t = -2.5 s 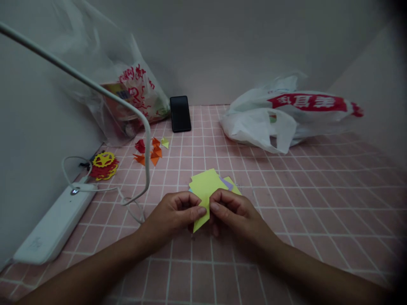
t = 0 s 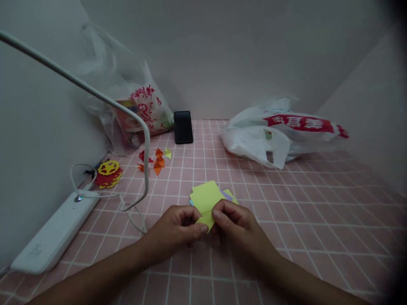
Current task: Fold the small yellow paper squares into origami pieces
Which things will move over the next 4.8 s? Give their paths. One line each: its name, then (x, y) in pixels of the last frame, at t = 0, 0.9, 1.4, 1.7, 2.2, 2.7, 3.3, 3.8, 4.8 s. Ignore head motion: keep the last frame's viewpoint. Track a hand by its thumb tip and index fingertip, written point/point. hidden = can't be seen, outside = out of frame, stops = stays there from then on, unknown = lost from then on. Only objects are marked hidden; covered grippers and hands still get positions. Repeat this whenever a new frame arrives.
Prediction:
folded yellow paper piece: (207, 220) (208, 215) (209, 209) (205, 218) (202, 216) (202, 220) (202, 213) (205, 209) (206, 216)
left hand: (211, 226)/(198, 232) (204, 213)/(196, 223) (200, 203)/(194, 216) (210, 220)/(203, 226) (204, 213)/(197, 221) (199, 210)/(194, 228) (194, 201)/(197, 195) (197, 211)/(199, 215) (205, 222)/(201, 207)
right hand: (209, 210)/(214, 226) (214, 208)/(217, 224) (218, 204)/(219, 222) (213, 212)/(216, 229) (205, 221)/(212, 232) (202, 222)/(212, 233) (205, 217)/(213, 228) (211, 212)/(212, 216) (212, 212)/(213, 221)

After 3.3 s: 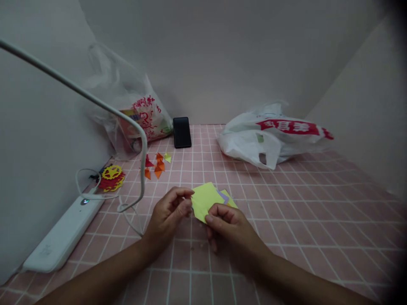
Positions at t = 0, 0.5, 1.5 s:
left hand: (192, 200)/(195, 195) (196, 210)/(197, 213) (203, 219)/(199, 206)
right hand: (203, 214)/(210, 225) (208, 209)/(209, 214) (209, 209)/(210, 218)

